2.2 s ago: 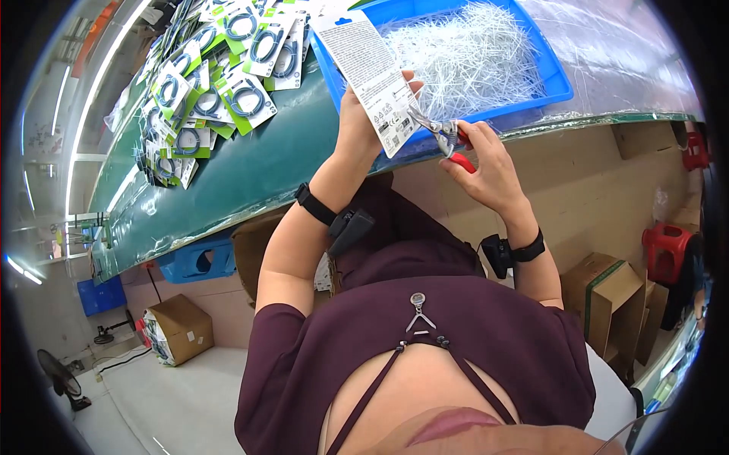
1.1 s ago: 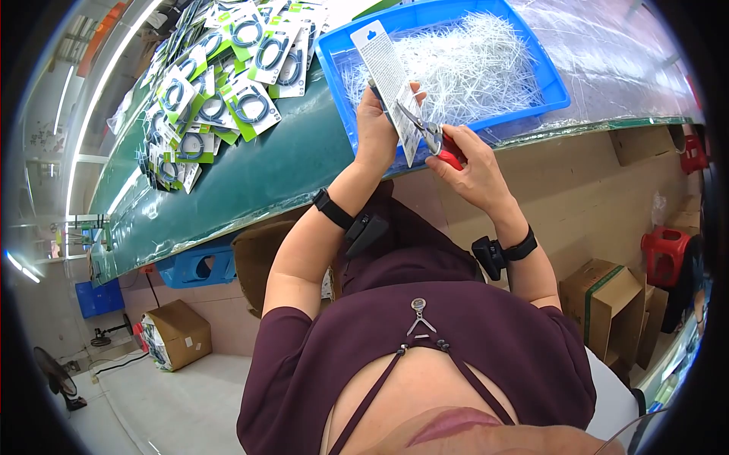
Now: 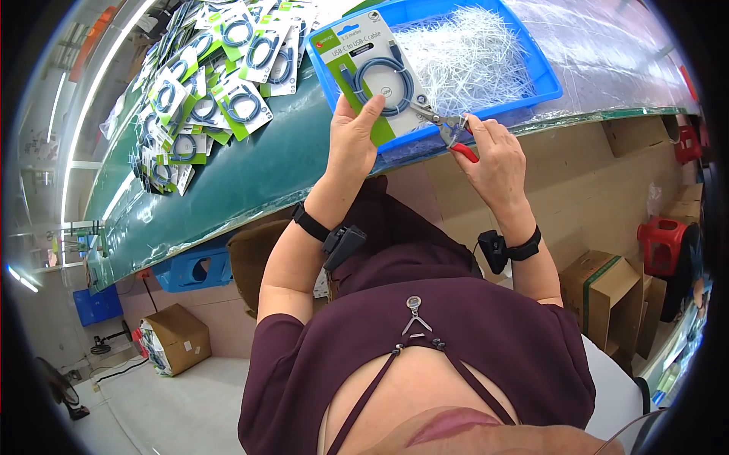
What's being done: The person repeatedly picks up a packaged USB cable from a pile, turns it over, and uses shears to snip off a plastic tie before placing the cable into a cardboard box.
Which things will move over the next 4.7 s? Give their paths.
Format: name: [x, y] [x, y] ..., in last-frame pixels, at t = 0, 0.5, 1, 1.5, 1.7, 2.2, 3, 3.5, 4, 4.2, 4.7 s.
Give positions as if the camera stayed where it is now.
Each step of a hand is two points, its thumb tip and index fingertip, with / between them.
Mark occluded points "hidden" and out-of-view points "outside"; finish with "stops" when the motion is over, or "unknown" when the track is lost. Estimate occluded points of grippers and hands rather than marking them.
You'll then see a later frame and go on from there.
red-handled shears: [451, 127] [467, 99] [426, 95] [490, 59] [495, 87] [478, 85] [408, 128] [433, 115] [444, 118] [456, 117] [452, 134]
carded USB cable: [370, 77] [380, 88] [384, 87] [235, 171] [232, 255] hidden hidden hidden hidden hidden hidden
carded USB cable: [243, 107] [243, 107] [243, 107] [243, 107] [243, 107] [238, 106] [310, 103] [366, 95] [384, 88] stops
left hand: [372, 93]/[364, 76] [372, 97]/[373, 81] [389, 109]/[382, 89] [232, 192]/[228, 177] [236, 262]/[228, 255] [237, 114]/[216, 115] [320, 101]/[348, 86] [384, 101]/[397, 93] [400, 92]/[409, 84] [394, 82]/[415, 80] [398, 80]/[418, 77]
right hand: [460, 147]/[469, 114] [455, 120]/[469, 90] [430, 116]/[440, 87] [477, 73]/[486, 57] [483, 88]/[484, 70] [462, 100]/[464, 75] [414, 152]/[423, 109] [432, 139]/[449, 100] [441, 142]/[452, 104] [454, 140]/[468, 104] [454, 156]/[466, 122]

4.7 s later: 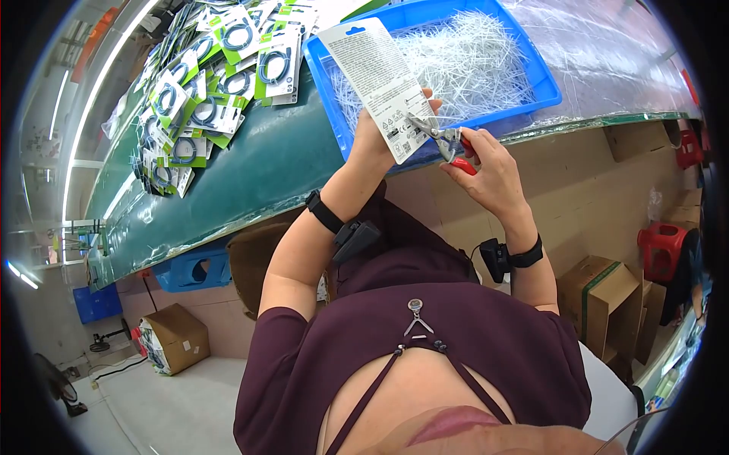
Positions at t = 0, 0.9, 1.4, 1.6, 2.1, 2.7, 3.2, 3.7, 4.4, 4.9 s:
red-handled shears: [448, 142] [448, 137] [475, 134] [470, 130] [458, 126] [470, 128] [458, 104] [381, 89] [479, 80] [493, 98]
carded USB cable: [378, 90] [402, 89] [383, 70] [381, 68] [373, 79] [372, 79] [403, 109] [274, 126] hidden hidden
left hand: [393, 88]/[414, 85] [422, 106]/[417, 86] [388, 92]/[384, 81] [392, 96]/[383, 82] [401, 103]/[387, 84] [402, 107]/[393, 87] [426, 133]/[420, 112] [306, 138]/[299, 123] [209, 257]/[195, 252] [290, 77]/[251, 69]
right hand: [449, 164]/[462, 130] [441, 159]/[459, 124] [469, 156]/[489, 123] [468, 150]/[490, 115] [465, 149]/[482, 110] [470, 143]/[481, 113] [437, 111]/[440, 99] [387, 96]/[393, 82] [484, 85]/[466, 68] [503, 98]/[467, 85]

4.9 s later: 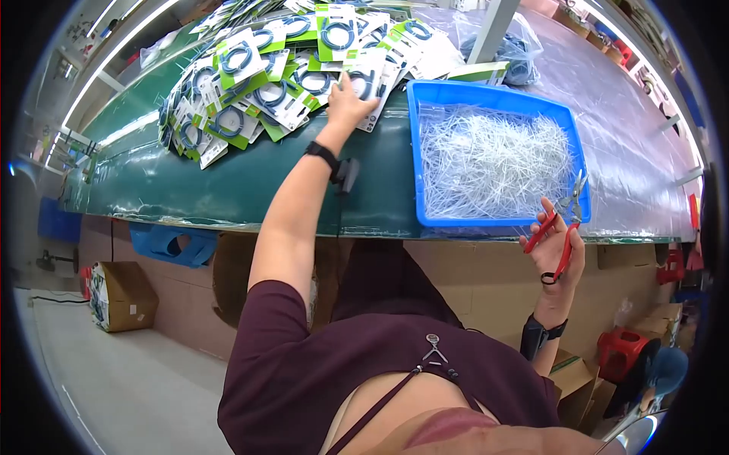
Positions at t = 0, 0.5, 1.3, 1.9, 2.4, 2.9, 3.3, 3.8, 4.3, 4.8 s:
red-handled shears: [565, 218] [479, 197] [497, 205] [508, 208] [504, 227] [500, 228] [497, 233] [532, 232] [520, 232] [523, 229]
carded USB cable: [360, 84] [419, 149] [475, 163] [491, 177] [475, 165] [481, 169] [474, 169] [482, 161] stops
left hand: [376, 105]/[340, 75] [372, 153]/[430, 144] [467, 182]/[472, 160] [462, 179]/[485, 183] [463, 171]/[480, 158] [462, 179]/[485, 166] [462, 174]/[484, 166] [473, 175]/[465, 153] [479, 184]/[473, 160] [483, 194]/[475, 163]
right hand: [575, 224]/[547, 198] [480, 223]/[502, 184] [495, 225]/[510, 202] [504, 228]/[524, 203] [502, 245]/[521, 220] [496, 248]/[514, 221] [492, 252]/[507, 225] [521, 247]/[539, 227] [514, 250]/[541, 223] [521, 247]/[546, 217]

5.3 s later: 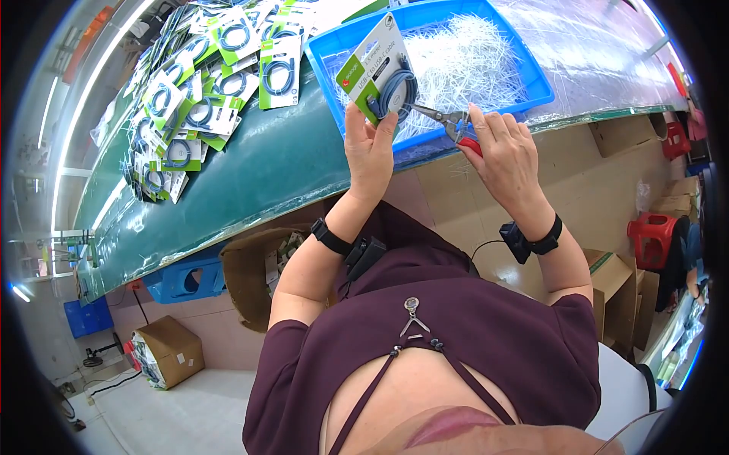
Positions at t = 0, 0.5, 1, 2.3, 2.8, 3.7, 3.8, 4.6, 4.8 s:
red-handled shears: [456, 125] [434, 98] [418, 84] [451, 116] [419, 125] [444, 118] [444, 119] [446, 137] [446, 142]
carded USB cable: [379, 74] [382, 91] [307, 114] hidden hidden hidden hidden hidden hidden
carded USB cable: [279, 75] [279, 75] hidden [258, 98] [351, 99] [420, 89] [420, 90] [399, 85] [401, 85]
left hand: [392, 113]/[372, 89] [394, 113]/[371, 90] [314, 136]/[292, 123] [237, 117]/[279, 84] [325, 139]/[372, 99] [387, 106]/[418, 97] [388, 107]/[418, 99] [377, 99]/[408, 81] [385, 105]/[402, 80]
right hand: [468, 145]/[473, 102] [434, 119]/[446, 89] [414, 101]/[423, 73] [443, 137]/[441, 97] [427, 151]/[434, 112] [453, 142]/[461, 109] [452, 145]/[459, 112] [454, 161]/[460, 129] [453, 166]/[457, 135]

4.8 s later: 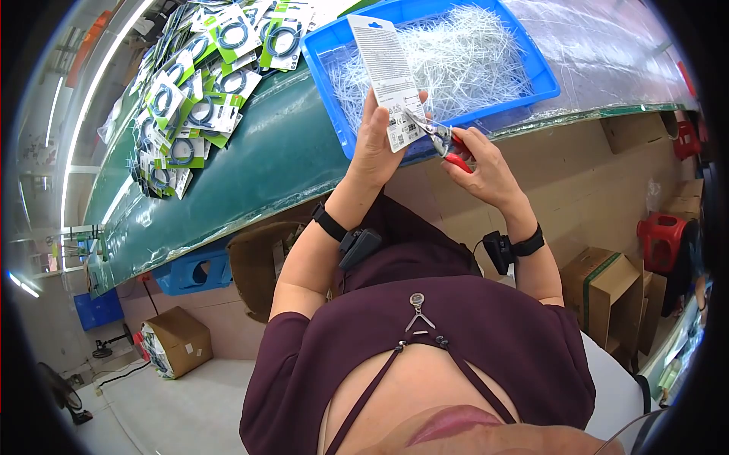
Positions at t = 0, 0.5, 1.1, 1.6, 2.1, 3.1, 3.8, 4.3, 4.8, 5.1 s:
red-handled shears: [442, 139] [466, 152] [452, 135] [455, 137] [426, 109] [450, 87] [478, 104] [473, 97] [477, 93] [479, 94]
carded USB cable: [387, 83] [404, 80] [360, 77] [373, 75] [358, 88] [256, 283] hidden hidden hidden hidden
carded USB cable: hidden hidden hidden hidden hidden hidden hidden [328, 7] [292, 50] [285, 75]
carded USB cable: [281, 41] [281, 41] [281, 41] [281, 41] [281, 41] [281, 41] [281, 41] [281, 41] [246, 90] [225, 126]
carded USB cable: hidden hidden hidden hidden hidden hidden [273, 1] outside [283, 20] [273, 44]
left hand: [373, 103]/[394, 76] [390, 106]/[381, 79] [372, 107]/[349, 86] [384, 126]/[363, 97] [375, 119]/[358, 92] [260, 294]/[243, 292] [292, 54]/[282, 31] [340, 18]/outside [306, 68]/[306, 39] [287, 99]/[290, 63]
right hand: [449, 164]/[454, 132] [450, 159]/[449, 130] [461, 158]/[476, 122] [469, 160]/[475, 122] [433, 128]/[447, 96] [465, 74]/[441, 52] [493, 95]/[454, 93] stops

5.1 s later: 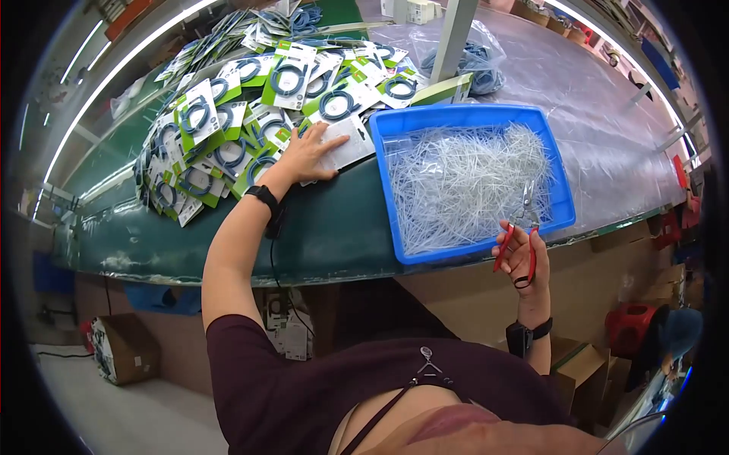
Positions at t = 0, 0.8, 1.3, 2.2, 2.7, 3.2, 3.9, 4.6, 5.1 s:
red-handled shears: [524, 227] [466, 264] [466, 223] [470, 236] [482, 239] [479, 241] [486, 253] [491, 263] [486, 255]
carded USB cable: [339, 143] [282, 119] [427, 218] [421, 214] [439, 205] [454, 213] [449, 209] [449, 207] [467, 201]
carded USB cable: [260, 172] [300, 212] stops
left hand: [334, 169]/[348, 133] [270, 116]/[290, 96] [416, 241]/[416, 204] [413, 232]/[423, 215] [434, 231]/[438, 203] [447, 237]/[453, 212] [437, 227]/[447, 205] [444, 231]/[446, 206] [459, 244]/[451, 209]
right hand: [537, 229]/[504, 222] [465, 280]/[451, 240] [464, 245]/[439, 213] [475, 257]/[489, 225] [482, 258]/[496, 232] [478, 261]/[495, 232] [487, 271]/[501, 244] [493, 280]/[502, 257] [474, 259]/[479, 252]

